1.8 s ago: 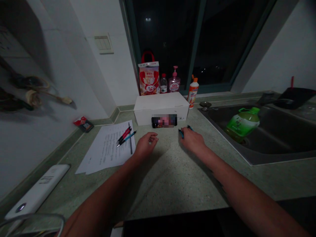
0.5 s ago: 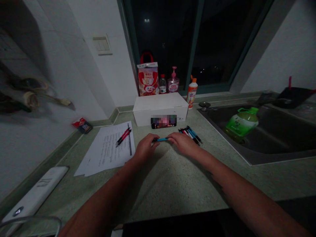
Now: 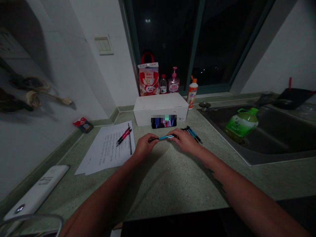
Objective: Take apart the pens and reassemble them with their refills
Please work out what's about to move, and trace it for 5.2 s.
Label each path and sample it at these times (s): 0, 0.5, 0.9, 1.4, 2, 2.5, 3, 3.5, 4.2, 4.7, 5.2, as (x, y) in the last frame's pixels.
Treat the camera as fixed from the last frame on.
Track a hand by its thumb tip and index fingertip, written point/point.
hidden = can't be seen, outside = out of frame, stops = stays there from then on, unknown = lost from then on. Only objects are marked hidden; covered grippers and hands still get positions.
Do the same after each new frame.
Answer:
thin white refill of blue pen: hidden hidden hidden hidden hidden (162, 142) (158, 138) (159, 137) (163, 142) (166, 141) (167, 148)
left hand: (158, 140)/(157, 138) (159, 142)/(161, 141) (160, 143)/(162, 141) (160, 143)/(162, 142) (160, 142)/(160, 141) (160, 144)/(162, 143) (155, 140)/(156, 140) (155, 141)/(157, 140) (161, 144)/(163, 142) (159, 143)/(160, 143) (159, 145)/(161, 145)
right hand: (170, 138)/(166, 136) (167, 140)/(166, 146) (166, 141)/(166, 144) (166, 142)/(165, 145) (166, 142)/(166, 142) (167, 141)/(165, 140) (174, 140)/(169, 140) (172, 139)/(169, 138) (166, 141)/(165, 142) (173, 139)/(172, 140) (175, 147)/(173, 148)

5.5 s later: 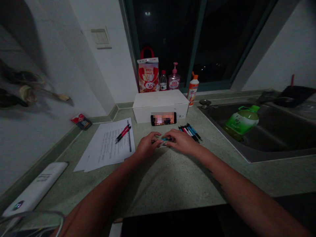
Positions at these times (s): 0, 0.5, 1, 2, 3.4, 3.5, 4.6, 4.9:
black grip section of blue pen: (157, 140) (163, 135) (164, 135) (165, 144) (165, 137) (165, 137) (163, 137) (169, 151)
left hand: (161, 141)/(161, 135) (158, 137)/(159, 136) (159, 136)/(159, 136) (156, 139)/(157, 138) (161, 139)/(160, 138) (161, 139)/(160, 137) (161, 138)/(160, 138) (164, 151)/(165, 151)
right hand: (166, 143)/(164, 139) (167, 135)/(167, 138) (165, 138)/(166, 138) (166, 146)/(165, 145) (165, 140)/(163, 136) (165, 140)/(164, 137) (166, 137)/(166, 140) (169, 145)/(170, 145)

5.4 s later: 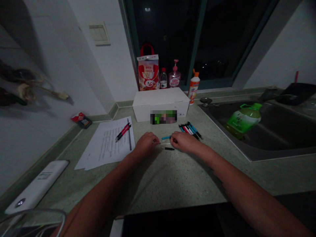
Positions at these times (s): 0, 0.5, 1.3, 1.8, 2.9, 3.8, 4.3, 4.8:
blue pen (barrel with clip): (166, 138) (166, 138) (166, 140) (165, 139) (169, 131) (168, 135) (169, 134) (166, 134)
thin white refill of blue pen: (166, 144) (166, 144) (167, 145) (167, 145) (167, 145) (162, 136) stops
left hand: (158, 143)/(159, 144) (157, 143)/(158, 146) (162, 141)/(162, 142) (160, 138)/(160, 139) (160, 144)/(161, 146) (156, 136)/(156, 138) (154, 135)/(153, 136) (161, 137)/(160, 131)
right hand: (172, 142)/(173, 144) (173, 142)/(173, 144) (170, 140)/(168, 139) (168, 140)/(167, 139) (169, 133)/(167, 130) (170, 137)/(166, 136) (172, 135)/(168, 135) (171, 138)/(163, 135)

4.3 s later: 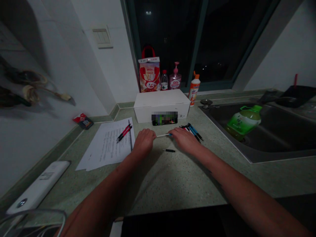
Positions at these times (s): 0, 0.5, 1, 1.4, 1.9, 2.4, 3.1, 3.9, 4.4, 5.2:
black grip section of blue pen: (170, 151) (170, 151) (166, 140) (155, 130) (158, 133) (161, 138) stops
thin white refill of blue pen: (162, 136) (162, 136) (168, 129) (165, 130) (165, 133) hidden hidden hidden hidden hidden
left hand: (154, 136)/(154, 137) (162, 137)/(161, 132) (163, 142)/(165, 140) (152, 132)/(154, 131) (155, 134)/(156, 134) (158, 136)/(161, 137) (160, 140)/(161, 139) (161, 140)/(161, 140) (161, 138)/(159, 136) (161, 137)/(160, 136)
right hand: (173, 136)/(168, 135) (172, 139)/(164, 136) (176, 133)/(168, 130) (175, 133)/(167, 131) (177, 136)/(166, 133) (168, 139)/(164, 137) (167, 141)/(165, 140) (165, 142)/(165, 140) (166, 139)/(165, 139) (166, 139)/(165, 139)

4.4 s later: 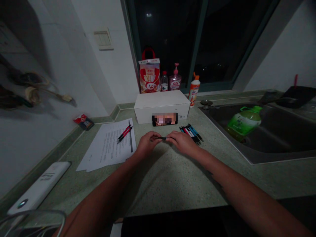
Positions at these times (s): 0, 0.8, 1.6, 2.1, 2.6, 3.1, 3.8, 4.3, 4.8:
blue pen (barrel with clip): (167, 138) (168, 139) (168, 138) (171, 133) (170, 134) (186, 121) (195, 128) hidden hidden
red pen (barrel with clip): (124, 132) (124, 132) (124, 132) (124, 132) (124, 132) (124, 132) (124, 132) (129, 134) (165, 137)
black grip section of red pen: hidden hidden hidden hidden hidden hidden (119, 139) (139, 138) (160, 138)
left hand: (161, 139)/(159, 137) (161, 138)/(160, 136) (160, 138)/(160, 138) (163, 141)/(161, 140) (164, 142)/(162, 140) (163, 141)/(162, 138) (151, 133)/(151, 131) (128, 133)/(128, 131) (161, 141)/(162, 138)
right hand: (167, 139)/(165, 140) (166, 140)/(165, 140) (167, 139)/(165, 141) (173, 126)/(174, 122) (173, 127)/(172, 120) (183, 123)/(183, 119) (197, 130)/(196, 130) (192, 127)/(194, 127) (167, 139)/(165, 137)

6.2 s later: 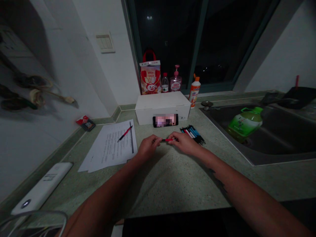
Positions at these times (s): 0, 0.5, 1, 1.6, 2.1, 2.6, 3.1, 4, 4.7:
black grip section of red pen: (163, 141) (162, 141) (162, 142) (157, 142) (153, 140) (154, 140) (156, 141) (156, 142) (162, 142)
thin white refill of red pen: hidden hidden hidden (164, 140) (161, 137) (161, 137) (166, 139) (171, 139) hidden
left hand: (162, 139)/(161, 142) (163, 141)/(162, 142) (161, 139)/(161, 144) (161, 142)/(162, 141) (156, 139)/(157, 140) (157, 139)/(158, 140) (160, 141)/(161, 141) (160, 143)/(161, 142) (167, 145)/(167, 138)
right hand: (169, 142)/(169, 141) (169, 142)/(169, 141) (169, 143)/(169, 141) (170, 139)/(168, 139) (172, 140)/(170, 140) (173, 139)/(169, 138) (171, 136)/(168, 134) (178, 138)/(176, 139) (165, 146)/(164, 144)

